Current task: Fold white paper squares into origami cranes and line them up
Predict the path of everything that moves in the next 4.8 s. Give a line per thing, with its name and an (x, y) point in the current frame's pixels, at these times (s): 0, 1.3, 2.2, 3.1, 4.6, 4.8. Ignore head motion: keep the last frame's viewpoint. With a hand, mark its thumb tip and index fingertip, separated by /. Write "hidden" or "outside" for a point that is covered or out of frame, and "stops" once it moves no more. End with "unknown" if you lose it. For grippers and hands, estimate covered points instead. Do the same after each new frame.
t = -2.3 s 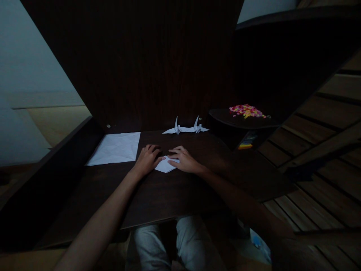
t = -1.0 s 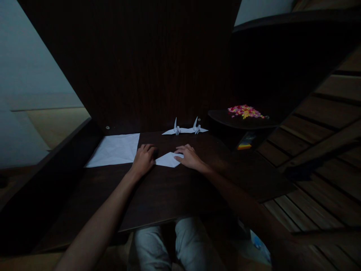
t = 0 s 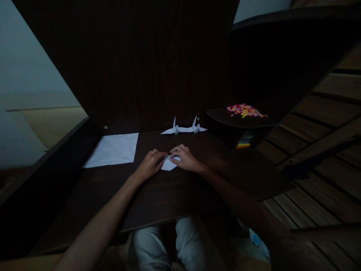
partly folded white origami paper: (169, 163) (168, 163) (168, 162) (169, 162) (168, 155) (169, 157)
left hand: (164, 161)/(169, 155) (162, 163)/(170, 163) (165, 166)/(171, 164) (167, 171)/(171, 156) (167, 156)/(168, 153) (169, 159)/(170, 157)
right hand: (171, 161)/(169, 159) (169, 171)/(165, 164) (170, 164)/(166, 163) (172, 157)/(171, 158) (171, 152)/(170, 148) (171, 153)/(170, 151)

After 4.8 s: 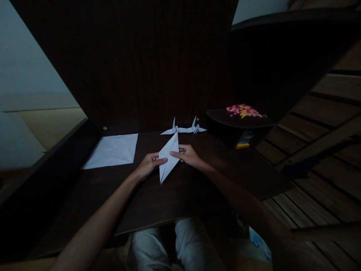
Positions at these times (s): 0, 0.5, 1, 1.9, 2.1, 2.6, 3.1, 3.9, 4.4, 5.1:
partly folded white origami paper: (169, 157) (171, 159) (170, 160) (168, 160) (163, 154) (164, 156) (168, 159) (169, 169) (161, 153) (165, 155)
left hand: (169, 160)/(170, 158) (162, 151)/(170, 160) (170, 160)/(172, 162) (170, 159)/(170, 160) (165, 153)/(166, 154) (167, 155)/(167, 156) (171, 161)/(171, 160) (174, 170)/(172, 172) (164, 152)/(164, 153) (165, 153)/(164, 161)
right hand: (170, 154)/(170, 152) (170, 156)/(169, 152) (169, 157)/(168, 155) (173, 148)/(173, 151) (174, 151)/(172, 150) (170, 154)/(171, 153) (170, 152)/(175, 159) (172, 149)/(175, 154) (166, 157)/(170, 160) (168, 155)/(171, 153)

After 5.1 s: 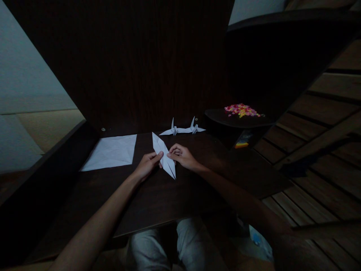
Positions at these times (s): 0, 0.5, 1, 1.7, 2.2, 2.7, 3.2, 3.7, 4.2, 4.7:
partly folded white origami paper: (164, 156) (165, 157) (165, 163) (163, 163) (164, 161) (167, 162) (168, 163) (162, 153) (167, 157) (166, 158)
left hand: (164, 153)/(163, 162) (164, 155)/(157, 148) (163, 161)/(162, 158) (162, 161)/(162, 158) (167, 163)/(168, 159) (166, 163)/(169, 162) (167, 163)/(169, 164) (162, 154)/(160, 152) (166, 157)/(162, 155) (163, 153)/(163, 154)
right hand: (167, 155)/(170, 154) (167, 157)/(168, 155) (169, 161)/(166, 163) (167, 165)/(164, 164) (167, 162)/(165, 161) (168, 161)/(164, 157) (167, 162)/(164, 156) (170, 150)/(172, 143) (167, 156)/(175, 150) (168, 157)/(170, 158)

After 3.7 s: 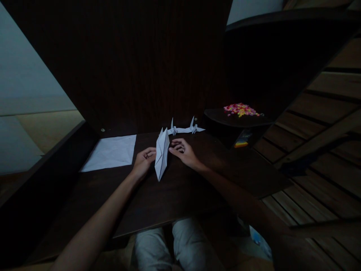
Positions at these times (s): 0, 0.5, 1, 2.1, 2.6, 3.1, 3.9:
partly folded white origami paper: (162, 154) (167, 157) (166, 158) (166, 161) (168, 165) (167, 175) (168, 181)
left hand: (161, 154)/(159, 152) (165, 158)/(162, 155) (163, 154)/(163, 154) (166, 155)/(163, 151) (169, 159)/(169, 160) (172, 169)/(173, 166) (173, 177)/(173, 175)
right hand: (169, 150)/(172, 143) (166, 156)/(174, 151) (168, 157)/(169, 158) (168, 154)/(174, 150) (167, 154)/(171, 153) (171, 149)/(172, 153) (167, 156)/(172, 162)

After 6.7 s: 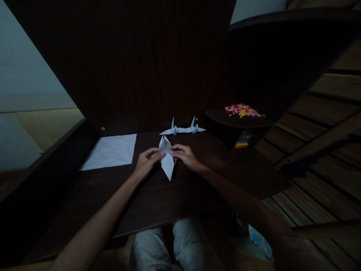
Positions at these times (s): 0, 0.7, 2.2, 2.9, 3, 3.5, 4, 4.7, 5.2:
partly folded white origami paper: (167, 157) (167, 160) (168, 161) (166, 158) (165, 159) (162, 159) (163, 157) (162, 146) (164, 148)
left hand: (165, 154)/(163, 152) (165, 155)/(160, 146) (163, 155)/(167, 154) (164, 155)/(164, 152) (163, 155)/(163, 153) (160, 152)/(157, 144) (156, 158)/(161, 151) (163, 152)/(164, 153) (166, 154)/(159, 142)

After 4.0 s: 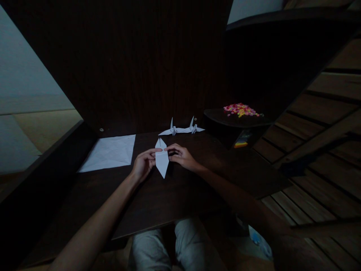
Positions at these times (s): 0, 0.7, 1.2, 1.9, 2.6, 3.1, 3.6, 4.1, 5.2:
partly folded white origami paper: (162, 157) (161, 147) (163, 149) (164, 152) (164, 155) (166, 154) (165, 154) (165, 151) (164, 149)
left hand: (155, 159)/(160, 152) (162, 153)/(163, 153) (165, 155)/(158, 143) (167, 157)/(166, 155) (164, 156)/(165, 147) (167, 158)/(167, 152) (165, 157)/(167, 155) (167, 160)/(166, 151) (165, 157)/(161, 144)
right hand: (168, 160)/(165, 152) (167, 157)/(167, 154) (167, 154)/(169, 153) (167, 155)/(170, 147) (166, 157)/(168, 160) (167, 152)/(171, 157) (166, 155)/(169, 158) (167, 154)/(169, 156) (166, 158)/(167, 143)

